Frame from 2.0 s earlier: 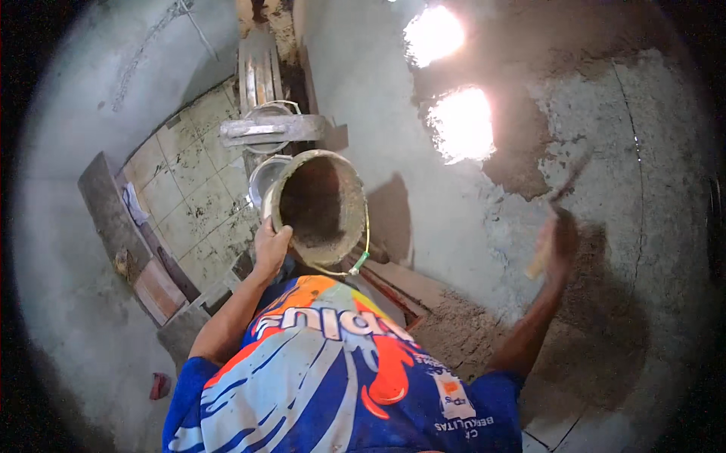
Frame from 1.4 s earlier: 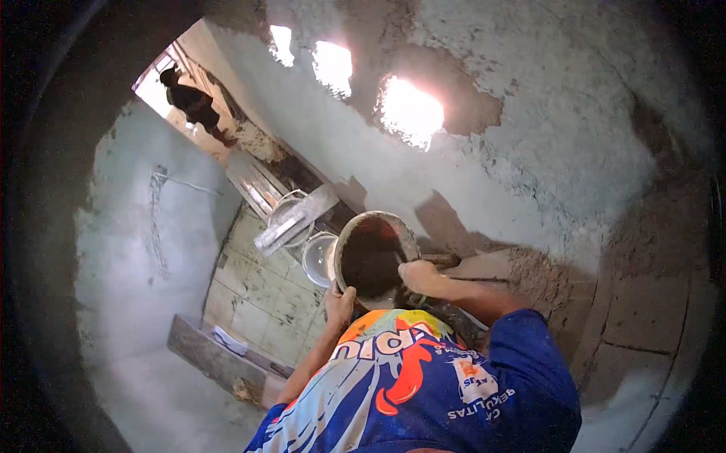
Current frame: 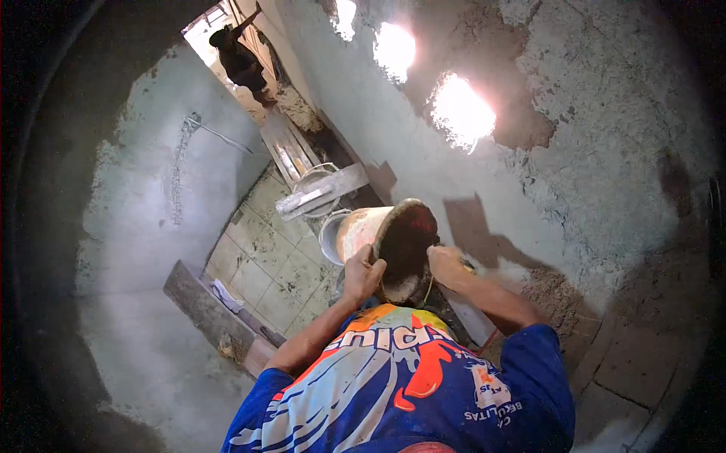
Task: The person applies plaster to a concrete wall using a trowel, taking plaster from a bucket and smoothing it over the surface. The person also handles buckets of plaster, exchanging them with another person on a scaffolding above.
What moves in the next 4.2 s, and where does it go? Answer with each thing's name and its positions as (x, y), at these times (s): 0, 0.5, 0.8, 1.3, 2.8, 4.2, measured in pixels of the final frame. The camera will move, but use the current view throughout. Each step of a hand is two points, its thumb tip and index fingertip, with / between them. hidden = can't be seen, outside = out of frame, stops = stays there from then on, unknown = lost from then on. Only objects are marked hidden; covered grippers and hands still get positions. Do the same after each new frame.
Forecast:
plaster-caked bucket with yellow handle: (389, 243) (354, 242) (319, 241) (294, 226) (287, 243) (295, 203)
steel trowel with wooden handle: (417, 256) (356, 258) (354, 161) (375, 148) (427, 40) (345, 175)
left hand: (377, 262)/(368, 264) (327, 267)/(323, 257) (300, 274)/(295, 269) (278, 246)/(276, 245) (270, 271)/(263, 269) (309, 203)/(300, 207)
right hand: (435, 263)/(437, 259) (392, 270)/(398, 266) (385, 158)/(386, 164) (395, 171)/(398, 169) (410, 36)/(413, 47) (353, 174)/(354, 172)

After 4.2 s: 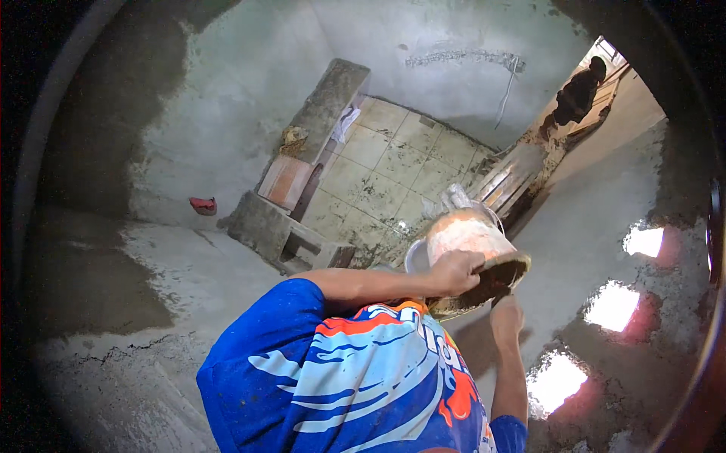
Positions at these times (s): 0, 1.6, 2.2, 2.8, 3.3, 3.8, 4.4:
plaster-caked bucket with yellow handle: (473, 259) (439, 242) (488, 254) (433, 240) (436, 243) (433, 251) (424, 248)
steel trowel with wooden handle: (499, 290) (486, 269) (448, 255) (549, 311) (555, 329) (589, 379) (601, 344)
left hand: (475, 276)/(469, 266) (418, 236)/(417, 233) (455, 242)/(451, 241) (407, 226)/(410, 217) (406, 228)/(409, 222) (402, 237)/(406, 232) (393, 235)/(398, 229)
right hand: (501, 299)/(502, 298) (485, 316)/(485, 312) (440, 296)/(444, 288) (540, 334)/(535, 333) (538, 345)/(535, 347) (561, 385)/(564, 389) (581, 340)/(576, 341)

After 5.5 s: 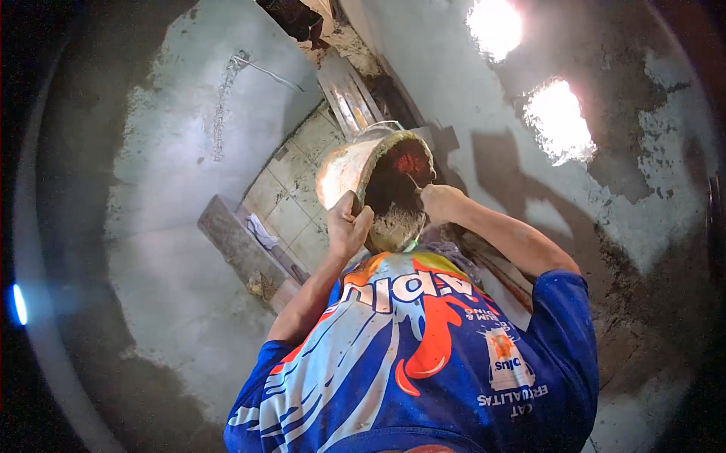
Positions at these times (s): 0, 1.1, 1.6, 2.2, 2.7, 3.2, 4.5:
plaster-caked bucket with yellow handle: (379, 187) (342, 225) (346, 216) (386, 178) (396, 172) (402, 172) (350, 208)
steel trowel with wooden handle: (408, 183) (360, 199) (508, 54) (416, 168) (418, 163) (432, 179) (564, 133)
left hand: (366, 210)/(353, 218) (322, 249)/(314, 243) (327, 240)/(320, 232) (358, 201)/(348, 210) (371, 198)/(361, 207) (394, 216)/(379, 220) (323, 231)/(318, 223)
right hand: (430, 210)/(430, 204) (425, 200)/(426, 192) (531, 114)/(529, 115) (439, 203)/(434, 187) (434, 195)/(435, 185) (450, 209)/(446, 201) (580, 181)/(582, 167)

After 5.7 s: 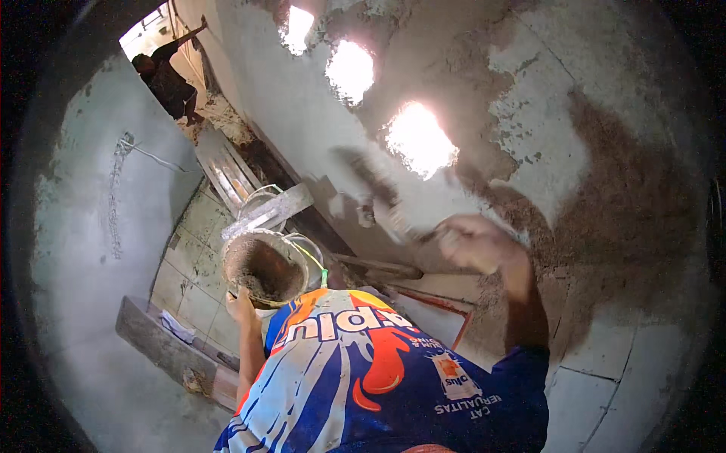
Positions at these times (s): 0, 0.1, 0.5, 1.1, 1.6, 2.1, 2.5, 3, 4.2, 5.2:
plaster-caked bucket with yellow handle: (264, 268) (265, 267) (267, 248) (253, 276) (250, 238) (226, 276) (237, 343) (218, 297) (213, 166) (214, 160)
steel trowel with wooden handle: (380, 193) (502, 201) (454, 211) (389, 282) (393, 282) (397, 282) (398, 263) (387, 248) (362, 280) (342, 256)
left hand: (244, 290)/(240, 287) (242, 290)/(238, 286) (244, 273)/(241, 266) (239, 291)/(234, 287) (235, 262)/(230, 261) (217, 298)/(213, 301) (231, 353)/(226, 352) (211, 310)/(214, 310) (223, 174)/(221, 181) (256, 258)/(253, 270)
right hand: (459, 238)/(450, 225) (500, 219)/(498, 210) (465, 257)/(466, 253) (408, 309)/(415, 303) (422, 323)/(427, 321) (412, 303)/(415, 301) (412, 284)/(414, 286) (396, 274)/(400, 273) (365, 298)/(368, 300) (348, 277)/(351, 279)

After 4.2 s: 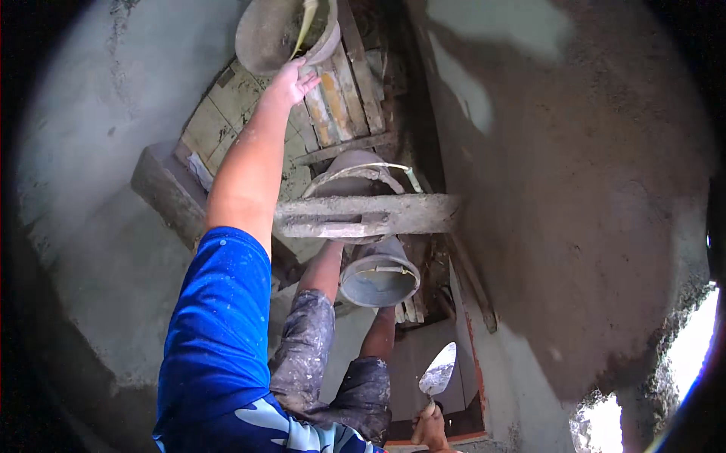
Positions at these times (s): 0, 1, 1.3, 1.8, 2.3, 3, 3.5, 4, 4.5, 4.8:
steel trowel with wooden handle: (437, 373) (438, 368) (461, 380) (430, 347) (407, 251) (419, 319) (207, 374) (133, 131) (137, 122) (123, 163)
pale grey water bucket: (379, 276) (379, 276) (379, 276) (379, 276) (393, 286) (391, 324) (313, 345) (209, 102) (230, 99) (196, 103)
left hand: (304, 58)/(300, 63) (314, 305)/(306, 291) (307, 359)/(290, 318) (339, 316)/(331, 276) (334, 358)/(331, 341) (341, 321)/(333, 302) (300, 316)/(308, 311) (213, 152)/(209, 169) (213, 133)/(222, 128) (232, 165)/(238, 161)
right hand: (422, 411)/(423, 410) (423, 401)/(425, 400) (444, 399)/(445, 392) (428, 387)/(434, 376) (368, 266)/(375, 263) (372, 372)/(379, 370) outside (202, 136)/(194, 112) (190, 117)/(184, 99) (177, 164)/(182, 143)

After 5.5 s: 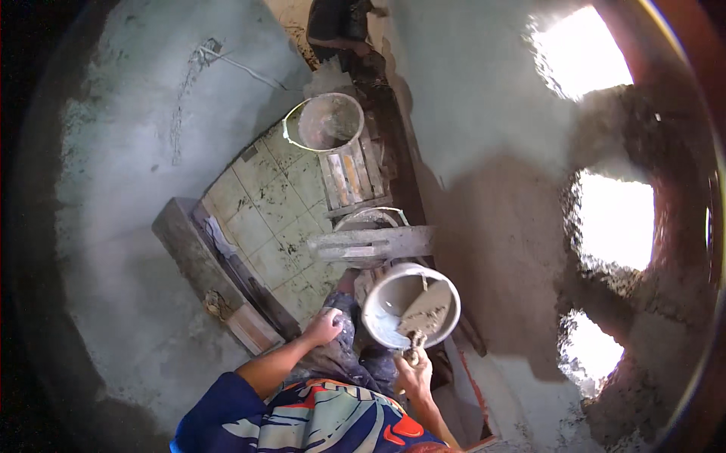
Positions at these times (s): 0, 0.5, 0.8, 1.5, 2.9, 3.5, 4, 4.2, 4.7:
steel trowel with wooden handle: (424, 315) (436, 369) (416, 367) (400, 357) (413, 346) (441, 316) (445, 327) (455, 334) (450, 327)
pale grey water bucket: (410, 306) (422, 361) (400, 357) stops
left hand: (339, 323)/(338, 314) (338, 331)/(337, 317) (333, 332)/(331, 318) (331, 334)/(331, 321) (338, 328)/(337, 315) (342, 323)/(336, 311) (366, 318)/(359, 292) (374, 329)/(363, 293) (341, 270)/(333, 248)
right hand: (397, 356)/(404, 356) (414, 372)/(414, 372) (398, 370)/(396, 371) (383, 362)/(380, 364) (392, 360)/(394, 362) (424, 348)/(426, 347) (438, 362)/(440, 355) (441, 365)/(444, 361) (445, 355)/(451, 346)

